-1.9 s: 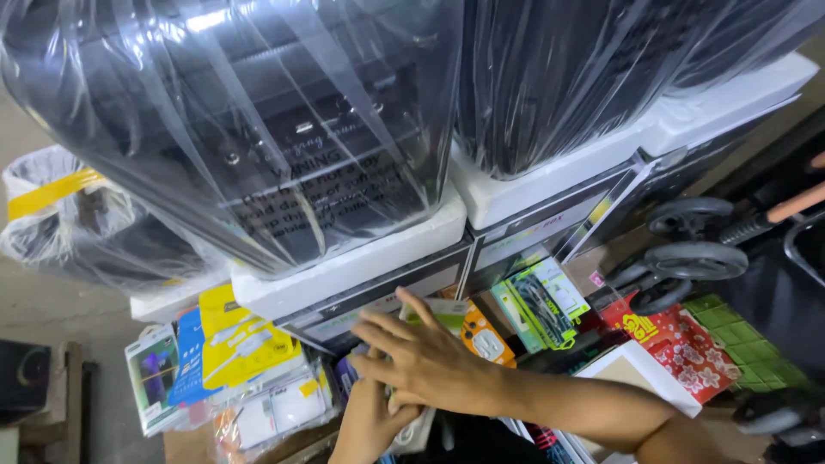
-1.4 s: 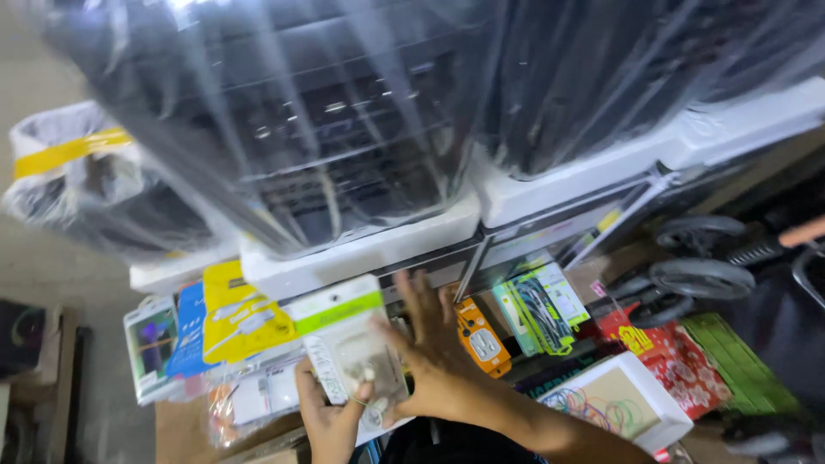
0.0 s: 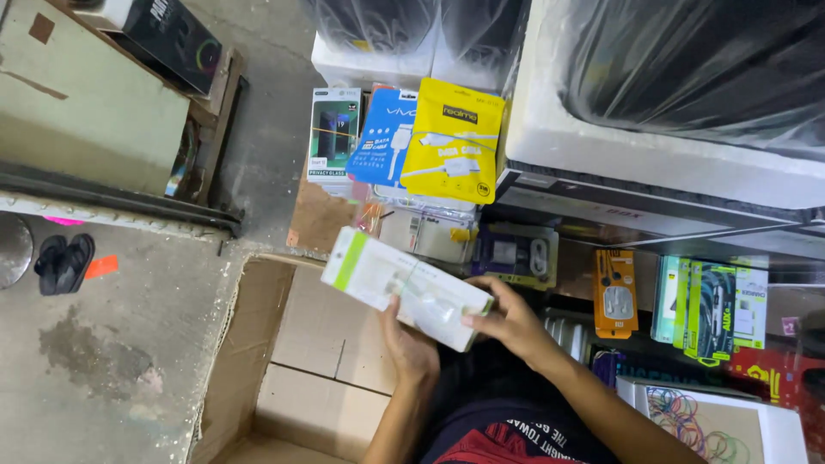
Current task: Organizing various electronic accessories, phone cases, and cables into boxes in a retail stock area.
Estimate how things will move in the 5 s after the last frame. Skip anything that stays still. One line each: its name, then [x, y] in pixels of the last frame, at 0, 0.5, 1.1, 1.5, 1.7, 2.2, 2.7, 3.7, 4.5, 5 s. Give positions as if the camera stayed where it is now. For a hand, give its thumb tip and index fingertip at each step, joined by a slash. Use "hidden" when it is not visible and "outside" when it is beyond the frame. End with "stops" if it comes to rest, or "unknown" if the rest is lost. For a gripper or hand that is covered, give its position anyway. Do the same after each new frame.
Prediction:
bundle of white and green charger packs: [406, 289] [480, 273] [431, 241] [432, 239] [434, 240] [440, 224] stops
stack of green AUX cable boxes: [706, 309] [706, 309] [706, 309] [706, 309] [706, 309] [706, 309] [727, 311] [758, 298] [773, 354] [742, 341]
orange accessory package: [615, 293] [615, 293] [615, 293] [615, 293] [615, 293] [615, 293] [615, 293] [615, 293] [615, 293] [605, 276]
left hand: [390, 303]/[390, 279] [468, 285]/[463, 272] [418, 260]/[408, 246] [423, 252]/[414, 241] [428, 249]/[417, 238] [464, 283]/[479, 283] [538, 304]/[546, 303] [596, 317]/[604, 319] [650, 341]/[651, 324] unknown
right hand: [465, 325]/[463, 290] [543, 295]/[541, 279] [478, 253]/[478, 241] [481, 249]/[483, 239] [485, 250]/[488, 238] [579, 282]/[583, 274] [664, 328]/[706, 334] [693, 320]/[762, 320] [716, 361]/[771, 296] [610, 287]/[627, 310]

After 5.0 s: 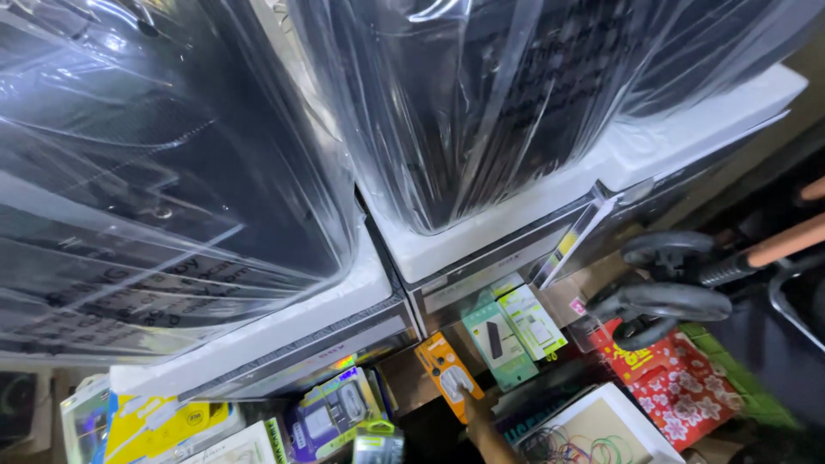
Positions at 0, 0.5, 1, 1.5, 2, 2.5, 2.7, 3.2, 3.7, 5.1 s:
stack of green AUX cable boxes: [418, 448] [408, 445] outside [522, 430] [532, 422] [483, 423] [470, 427] [463, 435] [469, 444] outside
orange accessory package: [450, 375] [464, 378] [539, 398] [539, 360] [543, 373] [507, 417] [495, 419] [491, 423] [500, 434] [465, 423]
right hand: [458, 383]/[490, 389] [474, 381]/[492, 380] [533, 416]/[532, 381] [574, 429]/[556, 377] [537, 439]/[556, 375] [612, 414]/[616, 409] [628, 418]/[637, 416] [635, 419]/[639, 420] [624, 426]/[622, 415] outside/[478, 392]

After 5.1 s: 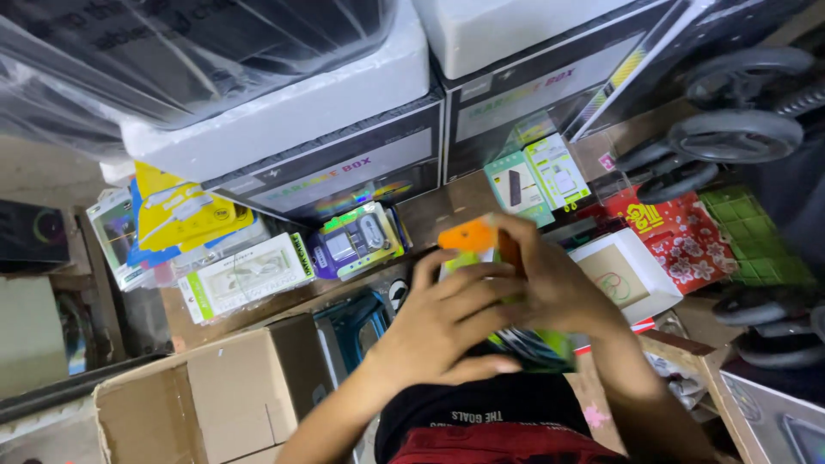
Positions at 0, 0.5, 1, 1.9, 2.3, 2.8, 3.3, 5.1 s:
stack of green AUX cable boxes: [516, 329] [543, 328] [538, 259] [387, 243] [364, 223] [341, 219] [331, 216] [331, 216]
orange accessory package: [483, 242] [492, 265] [503, 216] [438, 216] [375, 243] [359, 235] [351, 232] [351, 232]
white and lime USB charger box: [557, 170] [557, 170] [557, 170] [557, 170] [557, 170] [557, 170] [557, 170] [484, 268]
left hand: [520, 367]/[516, 312] [452, 320]/[429, 312] [489, 330]/[484, 292] [345, 268]/[341, 257] [332, 251]/[316, 244] [327, 239]/[315, 238] [349, 255]/[362, 256] [505, 237]/[501, 230]
right hand: [493, 321]/[497, 222] [532, 341]/[488, 261] [556, 228]/[573, 171] [438, 236]/[439, 230] [413, 220]/[414, 216] [381, 213]/[381, 210] [423, 215]/[416, 214] [565, 158]/[558, 144]

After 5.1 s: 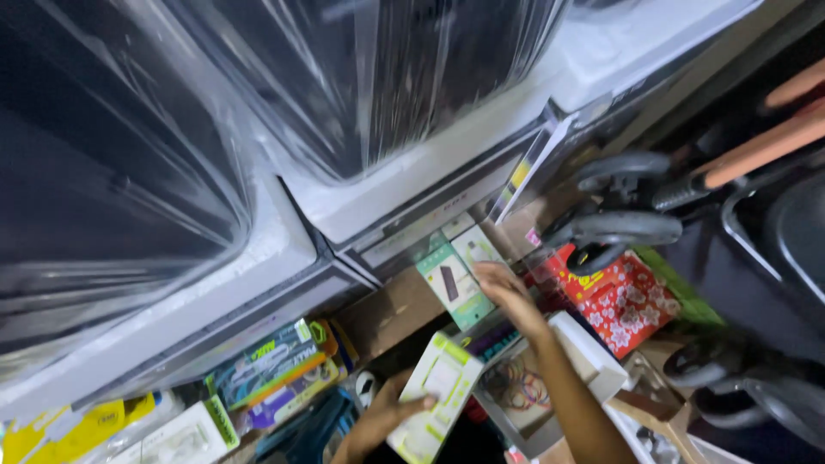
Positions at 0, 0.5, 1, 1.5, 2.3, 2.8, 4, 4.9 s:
white and lime USB charger box: [434, 397] [402, 386] [376, 377] [423, 339] [393, 404] [371, 423] [383, 414] outside
white and lime USB charger box: [478, 251] [479, 266] [497, 268] [464, 390] [426, 417] [409, 433] [419, 428] outside
red rubber band: hidden hidden hidden hidden hidden hidden [561, 392] outside
right hand: [484, 285]/[476, 268] [487, 280]/[491, 279] [519, 274]/[531, 266] [480, 348]/[482, 317] [474, 347]/[469, 318] [534, 365]/[536, 362] [569, 396]/[563, 383] outside/[433, 433]

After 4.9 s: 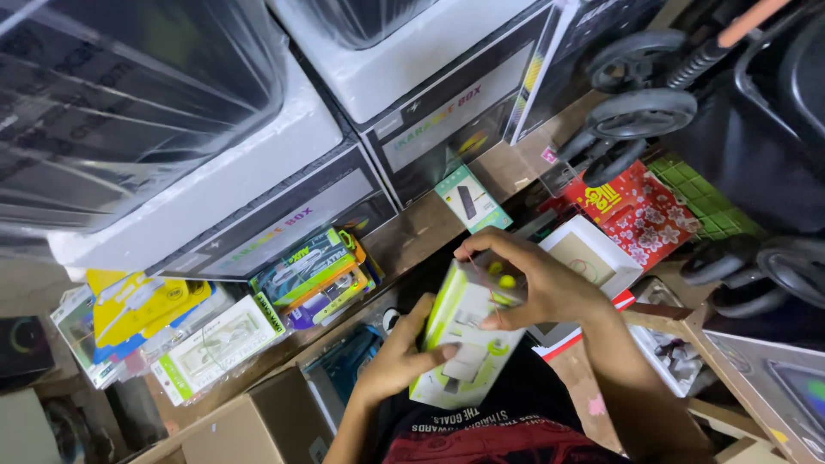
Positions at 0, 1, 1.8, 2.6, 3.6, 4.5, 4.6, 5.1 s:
white and lime USB charger box: [445, 322] [398, 300] [421, 296] [439, 298] [399, 226] stops
white and lime USB charger box: [473, 335] [435, 303] [452, 296] [449, 292] [396, 218] stops
mint green screen protector pack: [472, 202] [472, 202] [472, 202] [472, 202] [469, 192] [470, 246] [467, 283] [420, 295]
red rubber band: [487, 289] [433, 279] [449, 275] [451, 275] hidden hidden hidden hidden
left hand: [455, 349]/[449, 304] [424, 315]/[420, 285] [426, 296]/[431, 278] [417, 297]/[411, 283] [364, 328]/[364, 318] [447, 267]/[432, 238] [460, 272]/[438, 231] [423, 296]/[422, 292]
right hand: [488, 334]/[462, 256] [447, 308]/[439, 221] [472, 306]/[470, 271] [470, 268]/[464, 253] [431, 218]/[447, 197] [506, 280]/[486, 234] [510, 299]/[477, 258] [467, 207]/[486, 176]

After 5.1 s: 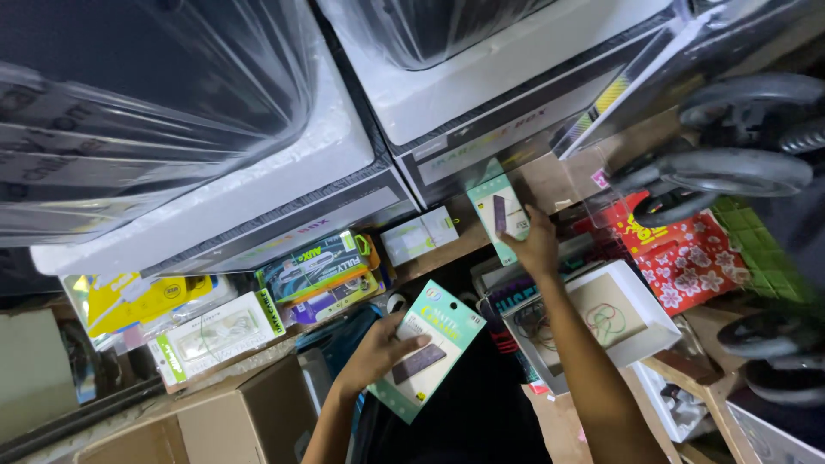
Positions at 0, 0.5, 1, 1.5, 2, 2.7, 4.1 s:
mint green screen protector pack: [424, 351] [407, 362] [423, 387] [397, 280] hidden hidden hidden
mint green screen protector pack: [503, 219] [503, 219] [464, 351] [401, 356] [398, 349] hidden hidden
mint green screen protector pack: hidden hidden [493, 223] [499, 214] [507, 224] [429, 406] [397, 375]
left hand: [427, 340]/[428, 331] [411, 351]/[413, 341] [456, 350]/[459, 311] [391, 338]/[396, 313] [387, 333]/[390, 318] [426, 363]/[443, 336] outside/[413, 304]
right hand: [492, 238]/[519, 206] [505, 260]/[536, 218] [526, 369]/[485, 294] [495, 236]/[527, 206] [513, 263]/[546, 221] [497, 394]/[430, 349] [452, 355]/[419, 342]

